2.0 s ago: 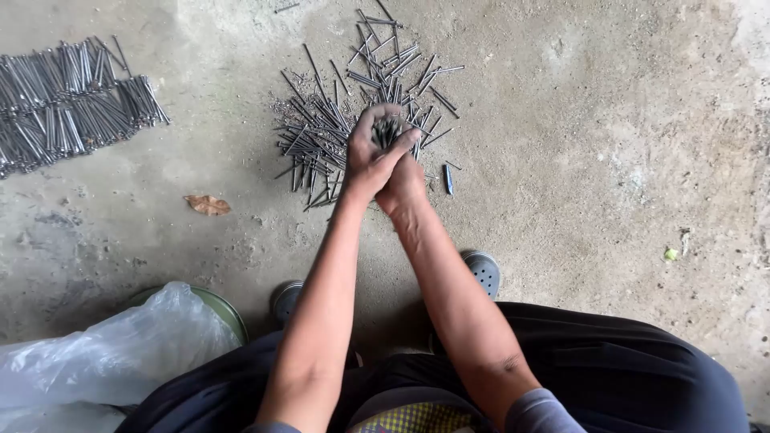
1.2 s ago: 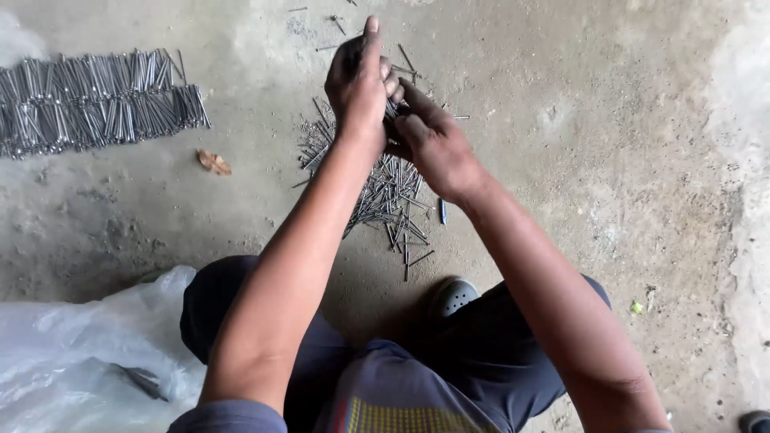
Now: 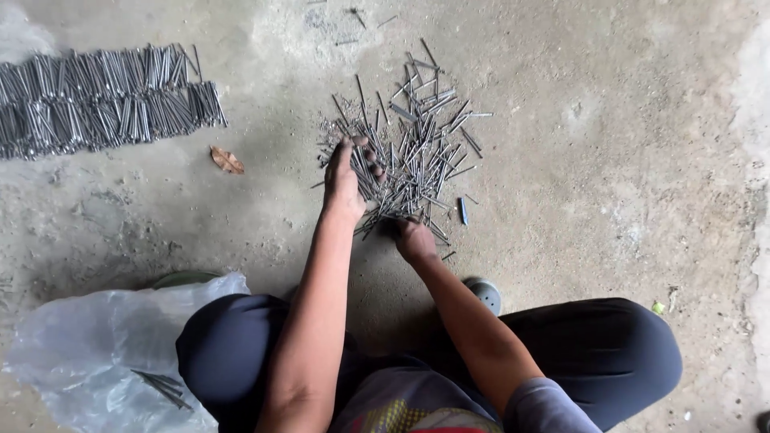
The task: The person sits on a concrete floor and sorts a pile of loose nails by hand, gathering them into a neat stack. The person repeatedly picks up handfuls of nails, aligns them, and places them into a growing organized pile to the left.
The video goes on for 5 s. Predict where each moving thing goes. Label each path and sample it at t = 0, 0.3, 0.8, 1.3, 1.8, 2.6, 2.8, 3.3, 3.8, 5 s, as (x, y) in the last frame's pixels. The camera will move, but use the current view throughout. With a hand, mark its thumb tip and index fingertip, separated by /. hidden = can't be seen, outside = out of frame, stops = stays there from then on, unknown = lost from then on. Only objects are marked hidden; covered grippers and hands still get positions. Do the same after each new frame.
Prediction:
first bundle of steel nails: (363, 172) (352, 172) (349, 179) (343, 189) (366, 190) (375, 206) (362, 207) (371, 203) (412, 201) (403, 162)
left hand: (344, 136)/(363, 142) (329, 132)/(350, 136) (329, 143)/(337, 150) (333, 153)/(330, 159) (362, 154)/(358, 158) (357, 155)/(377, 174) (331, 164)/(362, 178) (349, 163)/(367, 177) (418, 167)/(411, 172) (442, 168)/(416, 131)
right hand: (393, 235)/(394, 229) (400, 215)/(402, 215) (370, 177)/(370, 181) (411, 212)/(404, 203) (437, 186)/(441, 180) (409, 202)/(429, 180) (406, 210)/(416, 191) (430, 195)/(434, 192) (421, 204)/(423, 201) (427, 162)/(407, 150)

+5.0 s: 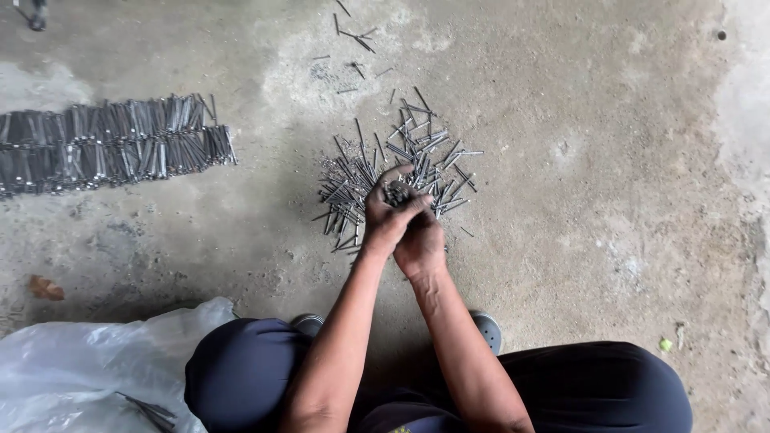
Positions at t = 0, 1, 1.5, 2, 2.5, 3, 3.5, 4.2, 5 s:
first bundle of steel nails: (398, 194) (384, 187) (373, 196) (389, 213) (395, 213) (345, 216) (326, 227) (358, 224) (363, 225)
left hand: (432, 198)/(409, 165) (402, 187)/(393, 173) (361, 179)/(358, 160) (377, 192)/(388, 169) (376, 196)/(385, 179) (344, 191)/(339, 191) (299, 201)/(316, 201) (346, 194)/(348, 198) (363, 201)/(358, 165)
right hand: (421, 193)/(402, 183) (394, 182)/(381, 180) (402, 192)/(390, 183) (392, 205)/(393, 196) (417, 192)/(414, 188) (397, 187)/(395, 188) (364, 138)/(369, 142) (375, 196)/(362, 185) (376, 227)/(372, 225)

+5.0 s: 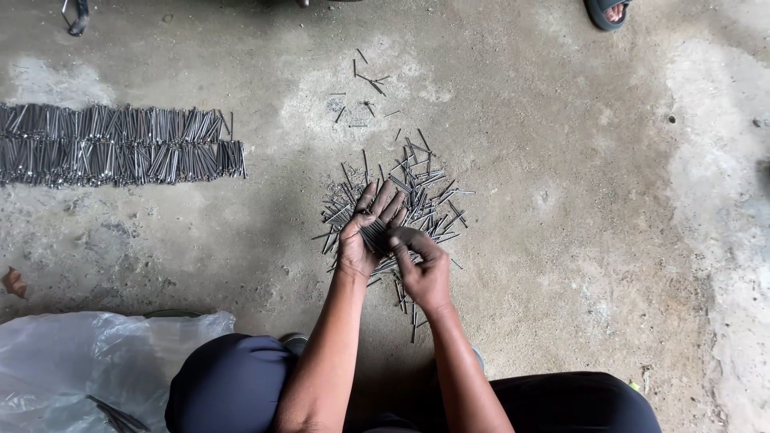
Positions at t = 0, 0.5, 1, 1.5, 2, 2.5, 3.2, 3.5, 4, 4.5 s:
first bundle of steel nails: (375, 237) (392, 251) (389, 255) (354, 246) (365, 236) (393, 232) (393, 228) (384, 230) (332, 178) (238, 147)
left hand: (376, 216)/(375, 183) (390, 234)/(397, 193) (386, 235)/(390, 200) (330, 221)/(349, 229) (339, 201)/(365, 206) (363, 199)/(400, 195) (408, 217)/(398, 216) (386, 201)/(393, 207) (358, 178)/(356, 183) (257, 163)/(252, 162)
right hand: (390, 238)/(385, 236) (400, 236)/(399, 227) (413, 241)/(404, 235) (393, 190)/(396, 183) (372, 230)/(373, 220) (407, 221)/(387, 241) (402, 227)/(379, 250) (425, 224)/(398, 232) (411, 214)/(408, 203) (402, 258)/(404, 253)

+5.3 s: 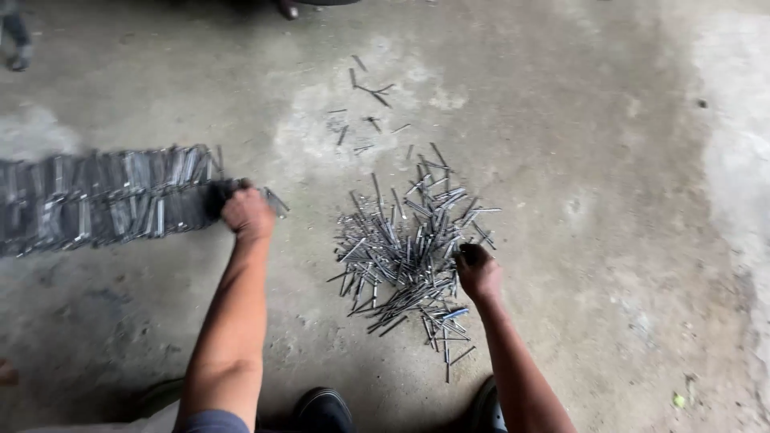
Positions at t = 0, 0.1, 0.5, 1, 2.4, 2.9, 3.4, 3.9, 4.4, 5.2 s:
first bundle of steel nails: (255, 198) (253, 202) (238, 201) (244, 200) (245, 209) stops
small blue pen-cap-like piece: (455, 314) (455, 314) (455, 314) (455, 314) (455, 314) (449, 319) (483, 284) stops
left hand: (255, 201)/(257, 203) (275, 202)/(285, 189) (260, 219)/(256, 214) (269, 220)/(261, 210) (413, 258)/(411, 277) (401, 276)/(402, 291) (385, 276)/(391, 291) (385, 279)/(391, 292) (429, 269)/(424, 267) (410, 248)/(419, 273)
right hand: (455, 253)/(460, 246) (448, 255)/(452, 249) (489, 259)/(493, 252) (474, 246)/(479, 248) (442, 359)/(453, 357) (446, 330)/(455, 315) (459, 318)/(477, 311) (425, 327)/(438, 322) (447, 316)/(445, 316) (439, 348)/(461, 359)

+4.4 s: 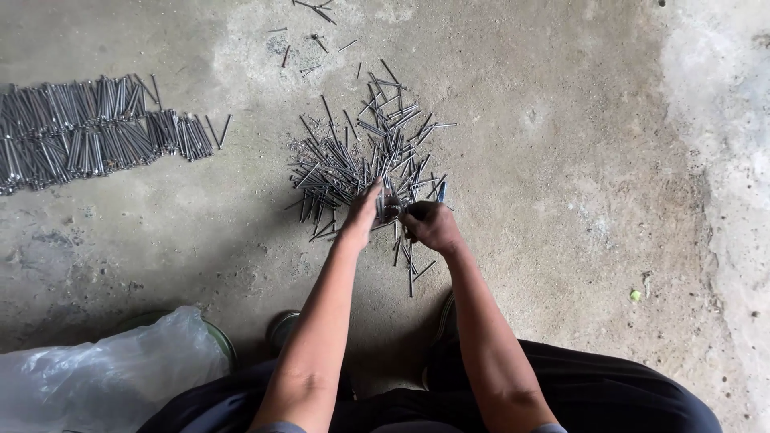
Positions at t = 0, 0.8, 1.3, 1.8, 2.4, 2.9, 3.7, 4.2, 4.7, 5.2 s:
second bundle of steel nails: (383, 204) (374, 198) (354, 215) (379, 230) (359, 227) (374, 237) (371, 191) (336, 214) (337, 231) (344, 229)
left hand: (381, 176)/(380, 181) (358, 155)/(371, 181) (339, 174)/(354, 183) (365, 189)/(382, 202) (349, 196)/(357, 192) (361, 204)/(373, 215) (383, 185)/(376, 171) (352, 221)/(345, 215) (357, 245)/(346, 236) (352, 223)/(345, 219)
right hand: (400, 217)/(399, 219) (404, 261)/(428, 272) (406, 268)/(415, 266) (398, 240)/(411, 240) (407, 278)/(417, 282) (387, 216)/(389, 219) (401, 188)/(368, 185) (387, 259)/(396, 259) (386, 215)/(400, 214) (401, 209)/(401, 209)

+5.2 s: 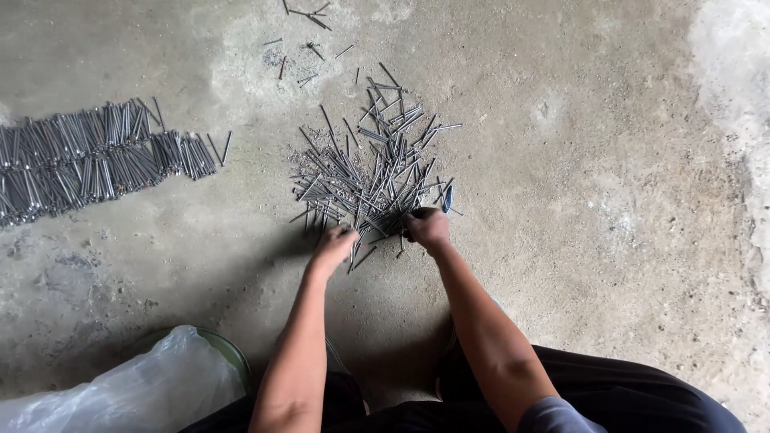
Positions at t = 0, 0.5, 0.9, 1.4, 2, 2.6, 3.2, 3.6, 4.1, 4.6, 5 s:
second bundle of steel nails: (348, 241) (368, 238) (371, 234) (368, 225) (353, 235) (352, 235) (372, 222) (372, 224) (306, 244) (312, 246) (337, 240)
left hand: (355, 235)/(350, 230) (362, 210)/(366, 211) (359, 201)/(365, 203) (341, 199)/(352, 211) (339, 204)/(350, 213) (340, 206)/(348, 214) (356, 189)/(371, 196) (347, 193)/(354, 192) (285, 209)/(291, 222) (296, 213)/(299, 228) (327, 211)/(335, 219)
right hand: (406, 218)/(406, 218) (379, 218)/(382, 220) (399, 221)/(373, 221) (386, 216)/(372, 220) (418, 214)/(424, 211) (428, 201)/(430, 195) (383, 217)/(385, 214) (392, 207)/(370, 205) (359, 274)/(349, 245) (367, 243)/(366, 240) (377, 211)/(379, 207)

